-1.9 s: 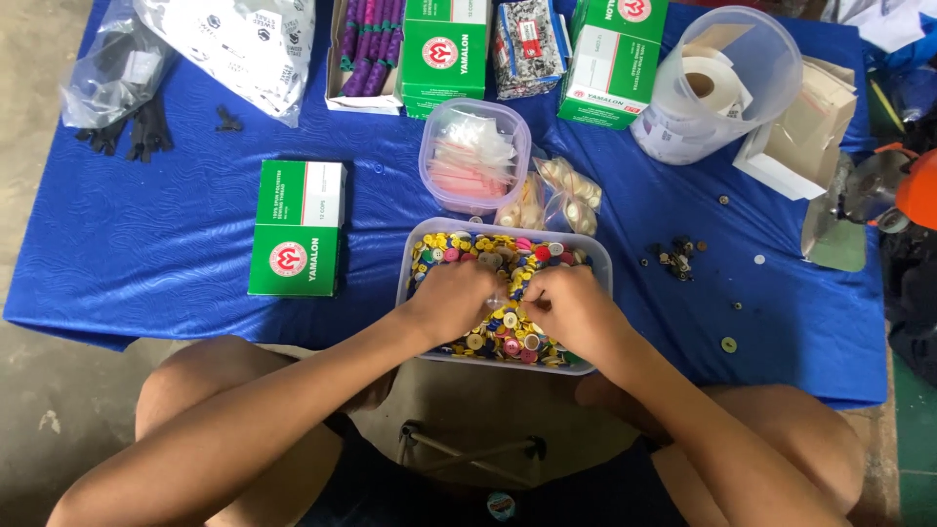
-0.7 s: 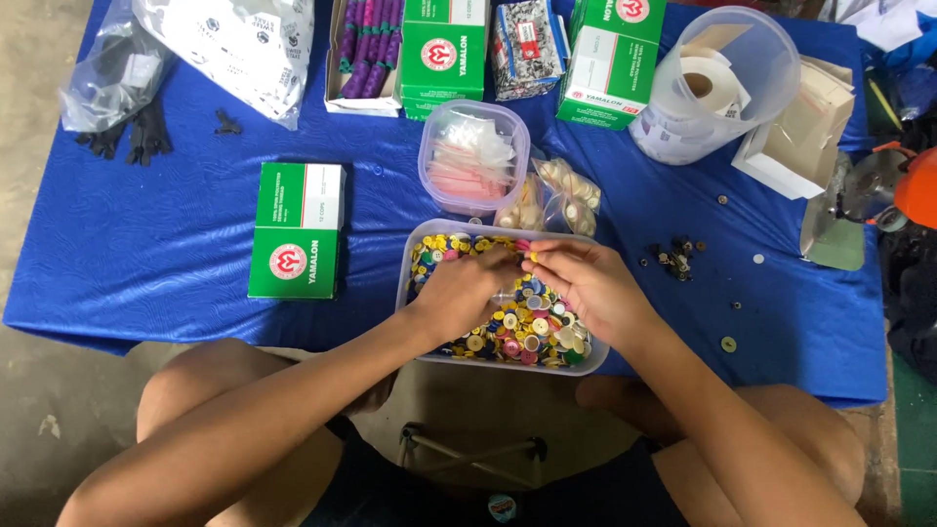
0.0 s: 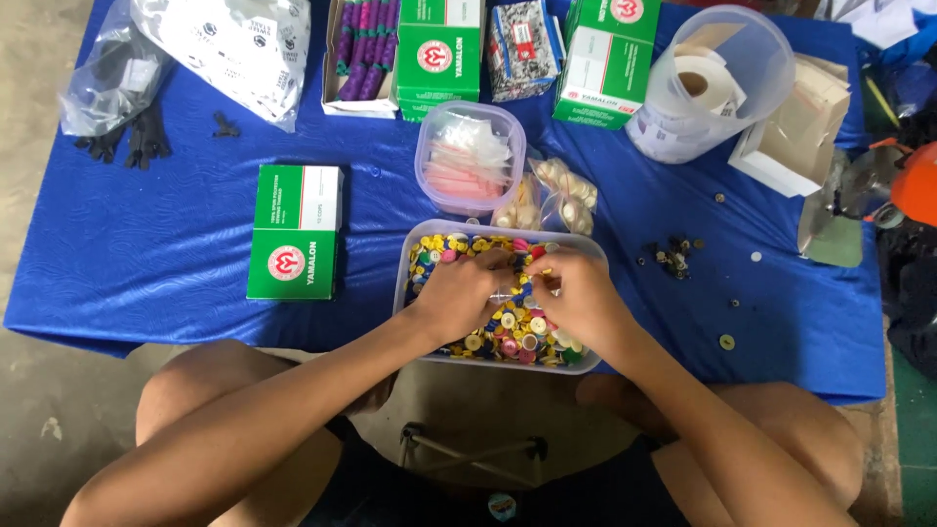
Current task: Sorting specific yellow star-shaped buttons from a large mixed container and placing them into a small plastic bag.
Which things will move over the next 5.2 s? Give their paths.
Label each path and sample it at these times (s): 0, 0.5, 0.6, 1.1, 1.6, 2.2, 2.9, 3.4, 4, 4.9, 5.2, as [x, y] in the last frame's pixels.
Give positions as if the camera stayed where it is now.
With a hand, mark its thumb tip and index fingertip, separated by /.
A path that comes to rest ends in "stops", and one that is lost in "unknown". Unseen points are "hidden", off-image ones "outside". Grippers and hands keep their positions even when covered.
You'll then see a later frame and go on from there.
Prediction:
small clear plastic bag: [499, 297] [495, 295] [495, 294] [485, 267] [489, 273] [490, 270] [508, 280] [507, 275] [506, 274] [456, 200] [452, 194]
bunch of yellow buttons: hidden [516, 286] [517, 287] [510, 269] [511, 271] [534, 274] [536, 264] [531, 269] hidden hidden hidden
left hand: [499, 295]/[512, 287] [495, 293]/[506, 284] [494, 292]/[506, 284] [503, 268]/[511, 264] [496, 272]/[504, 263] [512, 274]/[524, 254] [516, 302]/[515, 267] [526, 296]/[518, 264] [523, 293]/[508, 262] [479, 198]/[492, 200] [458, 181]/[480, 188]
right hand: [534, 280]/[524, 268] [523, 290]/[520, 278] [522, 288]/[519, 281] [518, 278]/[511, 268] [513, 263]/[508, 264] [528, 258]/[518, 255] [546, 269]/[519, 243] [527, 277]/[515, 251] [536, 283]/[509, 254] [531, 284]/[524, 277] [476, 328]/[462, 310]

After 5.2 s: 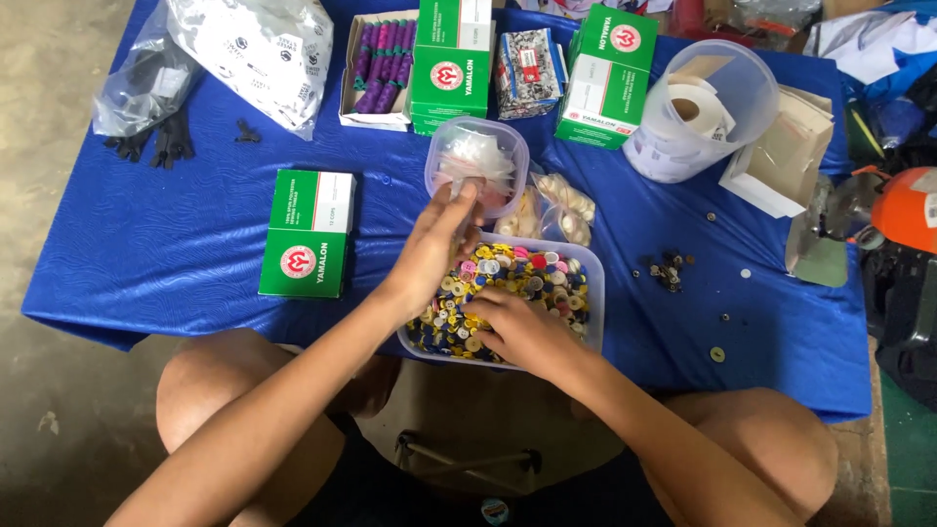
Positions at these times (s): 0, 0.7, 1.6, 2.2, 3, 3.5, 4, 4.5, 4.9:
small clear plastic bag: [463, 198] [461, 201] [476, 220] [474, 246] [491, 265] [494, 279] [497, 272] [472, 227] [470, 225]
left hand: [470, 185]/[488, 194] [472, 191]/[488, 203] [505, 225]/[505, 222] [509, 248]/[514, 250] [518, 281]/[512, 263] [521, 294]/[518, 265] [523, 290]/[520, 265] [499, 228]/[498, 224] [491, 219]/[494, 239]
right hand: [479, 327]/[466, 310] [476, 326]/[471, 311] [484, 312]/[480, 311] [512, 267]/[509, 253] [529, 256]/[527, 243] [516, 267]/[504, 249] [516, 267]/[508, 255] [533, 265]/[519, 256] [462, 319]/[450, 294]

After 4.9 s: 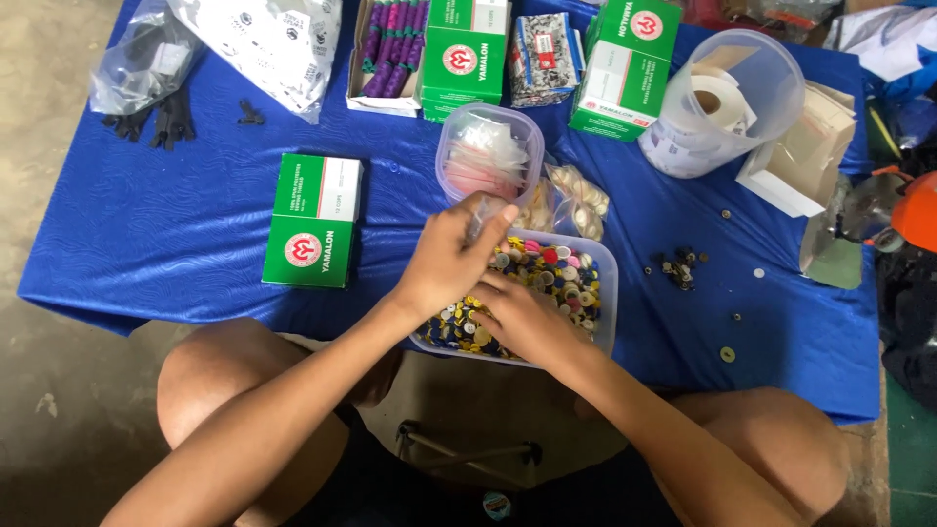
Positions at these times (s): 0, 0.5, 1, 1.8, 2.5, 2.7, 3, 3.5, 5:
small clear plastic bag: [486, 217] [491, 227] [486, 245] [504, 258] [478, 286] [480, 288] [487, 283] [490, 269] [487, 244]
bunch of yellow buttons: hidden hidden hidden hidden hidden [493, 294] [505, 286] [511, 276] [513, 243]
left hand: [509, 211]/[510, 232] [515, 224]/[512, 243] [505, 252]/[500, 249] [531, 268]/[522, 267] [469, 287]/[463, 287] [475, 302]/[464, 285] [470, 293]/[463, 291] [493, 283]/[490, 276] [513, 253]/[514, 239]
right hand: [472, 313]/[459, 287] [475, 297]/[470, 300] [538, 252]/[534, 235] [530, 251]/[510, 238] [487, 297]/[490, 289] [499, 293]/[490, 293] [511, 289]/[501, 284] [510, 286]/[501, 273] [526, 259]/[512, 242]

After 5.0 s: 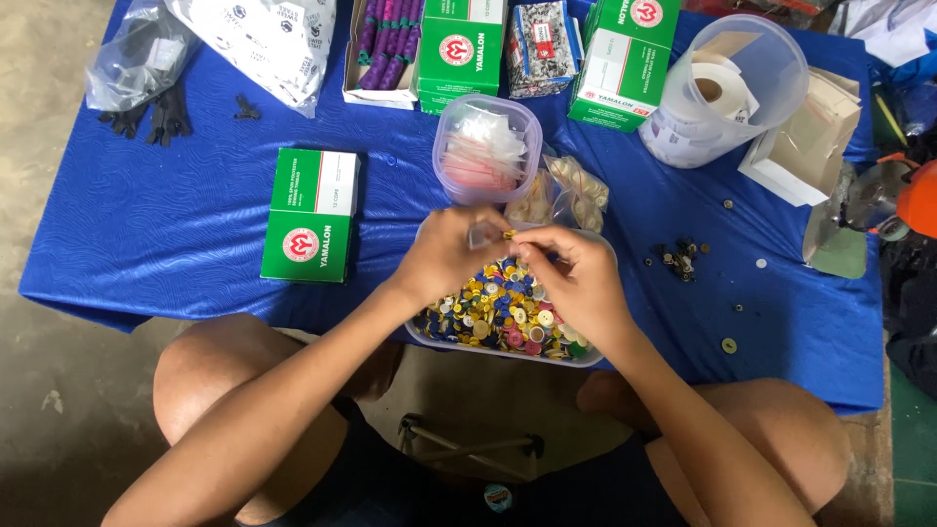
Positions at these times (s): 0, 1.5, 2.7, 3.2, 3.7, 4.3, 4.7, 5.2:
small clear plastic bag: [485, 236] [479, 282] [476, 239] [475, 233] [491, 256] [490, 248] [480, 263] [480, 261]
left hand: [510, 244]/[512, 230] [466, 290]/[459, 286] [508, 248]/[513, 241] [501, 241]/[505, 231] [526, 275]/[531, 246] [502, 265]/[501, 260] [468, 267]/[463, 270] [478, 289]/[470, 277]
right hand: [523, 250]/[509, 233] [489, 301]/[496, 298] [508, 259]/[508, 243] [520, 244]/[520, 230] [503, 259]/[497, 250] [535, 229]/[531, 233] [482, 305]/[477, 283] [484, 290]/[478, 287]

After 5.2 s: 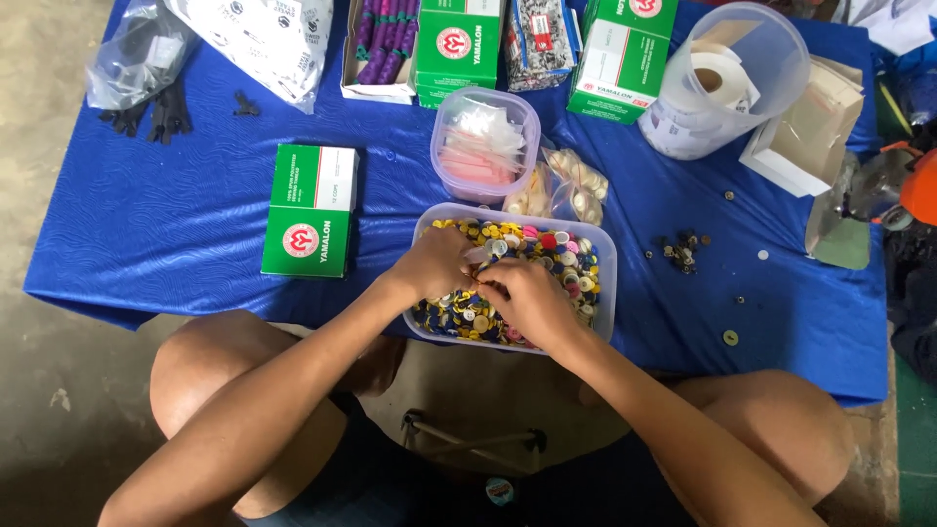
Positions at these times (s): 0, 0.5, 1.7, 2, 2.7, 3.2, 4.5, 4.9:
small clear plastic bag: [479, 255] [475, 237] [480, 235] [481, 236] [485, 256] [468, 238] [479, 242] [480, 242]
bunch of yellow buttons: hidden [491, 259] [510, 245] [510, 241] [492, 257] hidden hidden hidden
left hand: [477, 283]/[469, 271] [482, 255]/[490, 253] [499, 246]/[505, 240] [499, 250]/[507, 242] [530, 278]/[515, 263] [481, 245]/[473, 240] [491, 246]/[497, 241] [499, 250]/[503, 244]
right hand: [482, 283]/[476, 280] [500, 258]/[490, 249] [507, 250]/[506, 241] [517, 248]/[512, 240] [498, 258]/[491, 247] [536, 251]/[527, 244] [503, 251]/[501, 230] [515, 249]/[508, 239]

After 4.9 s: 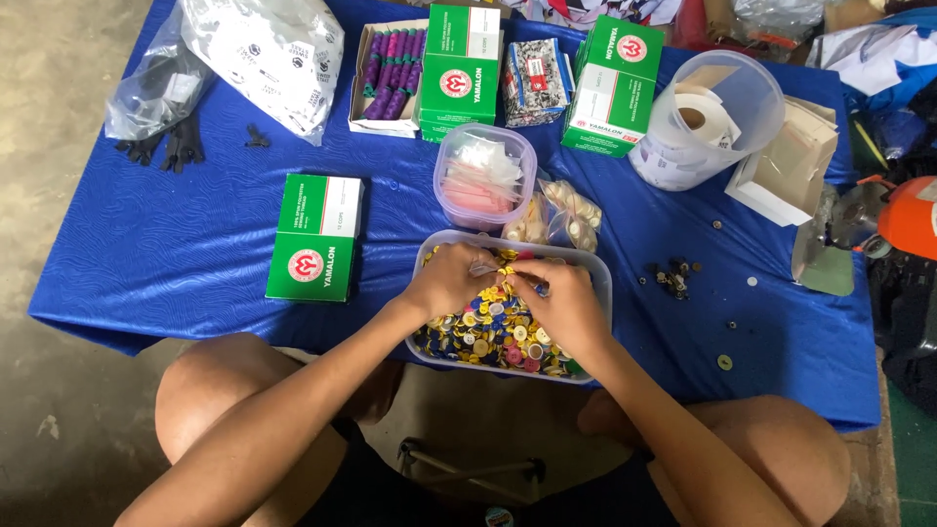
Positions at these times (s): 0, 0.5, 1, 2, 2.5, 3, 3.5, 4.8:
small clear plastic bag: [482, 268] [481, 262] [481, 257] [481, 257] [478, 252] [471, 244] [483, 264] [495, 282]
bunch of yellow buttons: [507, 269] [508, 264] [510, 260] [508, 259] [508, 255] [505, 250] [511, 258] [526, 283]
left hand: [500, 276]/[504, 270] [502, 265]/[512, 260] [495, 258]/[508, 251] [502, 266]/[517, 260] [501, 258]/[511, 248] [498, 249]/[502, 236] [501, 268]/[509, 266] [524, 302]/[511, 289]

